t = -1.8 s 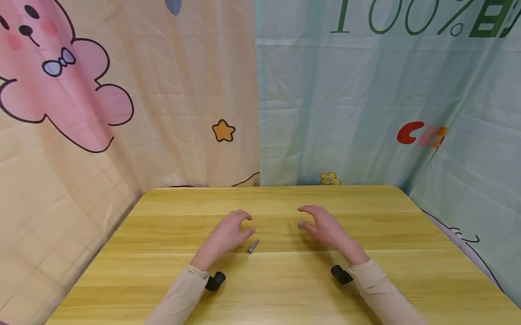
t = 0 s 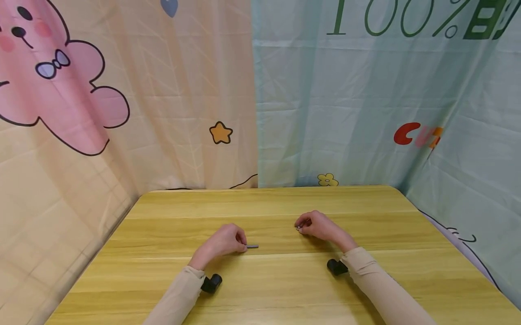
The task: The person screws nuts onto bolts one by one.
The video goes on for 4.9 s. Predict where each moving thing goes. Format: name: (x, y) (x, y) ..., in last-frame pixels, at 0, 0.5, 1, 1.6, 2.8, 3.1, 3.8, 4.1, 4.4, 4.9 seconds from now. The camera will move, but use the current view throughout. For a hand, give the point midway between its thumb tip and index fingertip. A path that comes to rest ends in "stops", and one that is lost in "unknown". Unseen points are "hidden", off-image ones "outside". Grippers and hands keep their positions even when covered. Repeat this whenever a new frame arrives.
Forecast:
silver metal bolt: (251, 246) (250, 247) (251, 244) (252, 235) (255, 212) (255, 208) (255, 201) (256, 200) (258, 199) (260, 198)
small silver hex nut: (298, 227) (298, 227) (298, 228) (298, 228) (295, 216) (293, 210) (291, 202) (288, 201) (286, 199) (284, 199)
left hand: (245, 250) (243, 250) (243, 247) (245, 239) (249, 214) (249, 212) (249, 203) (250, 202) (251, 200) (254, 200)
right hand: (296, 230) (296, 230) (296, 230) (296, 230) (293, 219) (290, 212) (288, 204) (286, 202) (284, 201) (281, 201)

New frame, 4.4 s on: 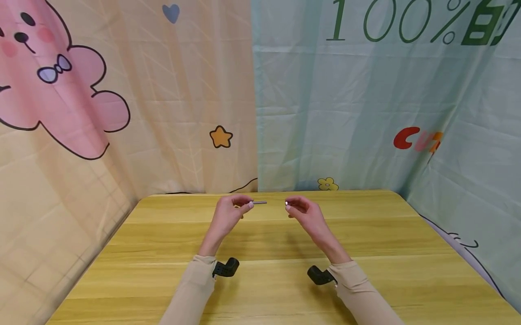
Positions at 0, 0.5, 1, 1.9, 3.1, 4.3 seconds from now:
silver metal bolt: (258, 203) (260, 202) (262, 204) (266, 206) stops
small silver hex nut: (287, 203) (284, 203) (282, 204) (276, 206) stops
left hand: (251, 204) (254, 204) (256, 205) (259, 209) stops
right hand: (284, 205) (282, 205) (279, 206) (274, 208) stops

